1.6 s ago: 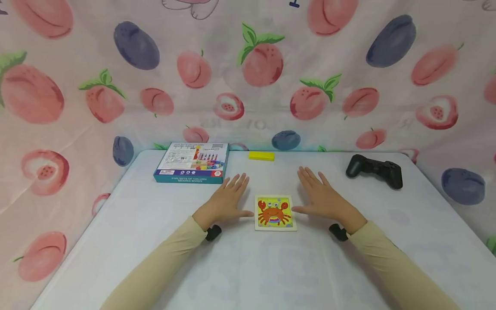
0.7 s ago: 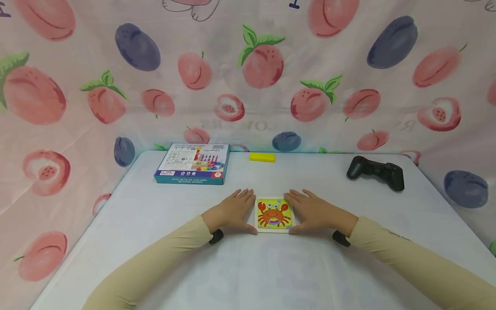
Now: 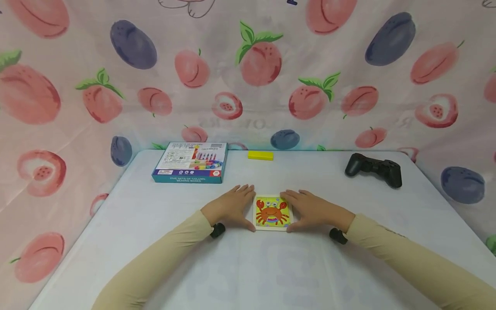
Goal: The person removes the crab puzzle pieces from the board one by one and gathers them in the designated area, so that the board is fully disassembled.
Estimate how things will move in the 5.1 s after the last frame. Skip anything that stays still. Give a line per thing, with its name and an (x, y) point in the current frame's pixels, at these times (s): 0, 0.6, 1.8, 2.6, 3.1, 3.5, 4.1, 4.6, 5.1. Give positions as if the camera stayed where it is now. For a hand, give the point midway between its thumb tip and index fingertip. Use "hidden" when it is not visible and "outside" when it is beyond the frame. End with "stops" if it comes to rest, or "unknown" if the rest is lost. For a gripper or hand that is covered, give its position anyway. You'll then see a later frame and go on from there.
left hand: (258, 210) (257, 211) (262, 200) (264, 202) (264, 202) (263, 201) (260, 204) (258, 211) (258, 212)

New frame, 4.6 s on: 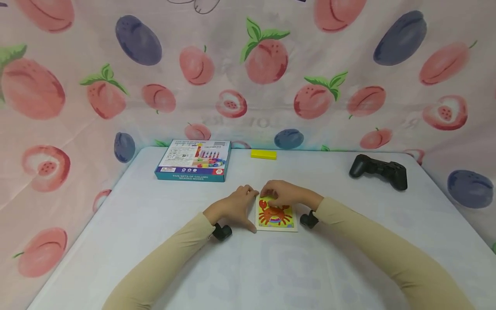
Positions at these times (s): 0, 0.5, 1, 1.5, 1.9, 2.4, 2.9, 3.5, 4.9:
right hand: (265, 201) (266, 197) (265, 193) (265, 193) (264, 193) (268, 191) (268, 193) stops

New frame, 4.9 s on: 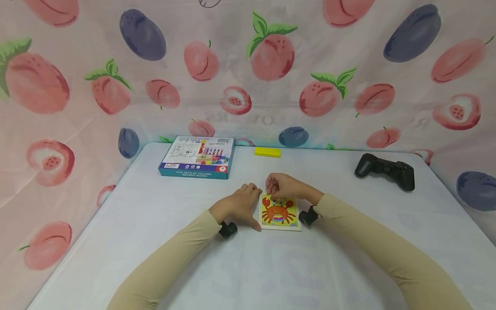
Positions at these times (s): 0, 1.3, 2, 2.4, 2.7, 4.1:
yellow puzzle piece with red crab claw: (267, 201) (267, 200) (268, 199) (271, 194) (277, 188) (296, 166)
right hand: (270, 194) (269, 196) (271, 195) (274, 191) (279, 184) (298, 163)

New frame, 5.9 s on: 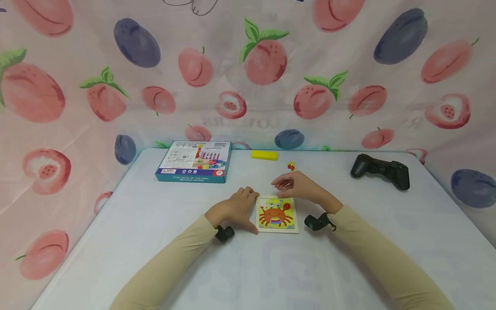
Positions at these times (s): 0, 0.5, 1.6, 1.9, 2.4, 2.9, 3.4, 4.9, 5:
right hand: (277, 190) (271, 202) (271, 203) (275, 202) (276, 204) (272, 205) (273, 203) (278, 203) (278, 203)

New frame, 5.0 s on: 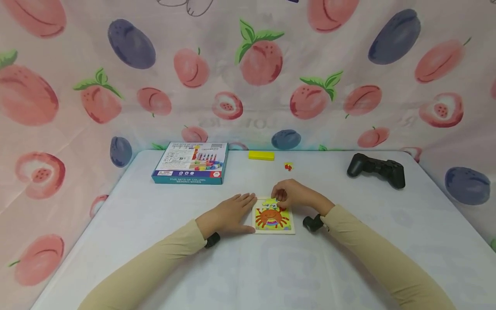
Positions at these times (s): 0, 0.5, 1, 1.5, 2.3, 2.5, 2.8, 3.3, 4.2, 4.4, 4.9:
yellow puzzle piece with crab eyes: (270, 203) (270, 203) (280, 194) (303, 166) (301, 165) (299, 165) (296, 165) stops
right hand: (276, 203) (275, 203) (286, 192) (308, 165) (305, 163) (300, 166) (296, 167) (294, 166) (291, 166) (295, 168) (295, 168)

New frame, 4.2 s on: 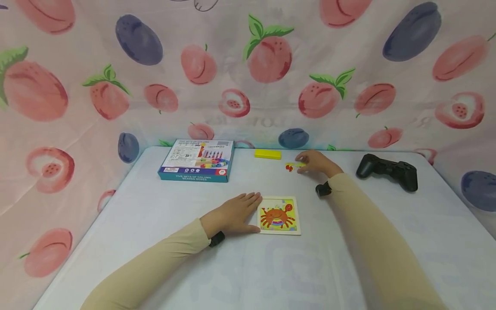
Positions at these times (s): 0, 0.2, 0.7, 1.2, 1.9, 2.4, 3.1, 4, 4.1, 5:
yellow puzzle piece with red crab claw: (288, 206) (288, 206) (288, 206) (288, 206) (288, 206) (288, 205) (289, 204) (288, 204) (289, 203) (320, 170)
right hand: (297, 166) (303, 168) (302, 168) (305, 165) (286, 205) (287, 208) (286, 204) (288, 204) (289, 203) (322, 169)

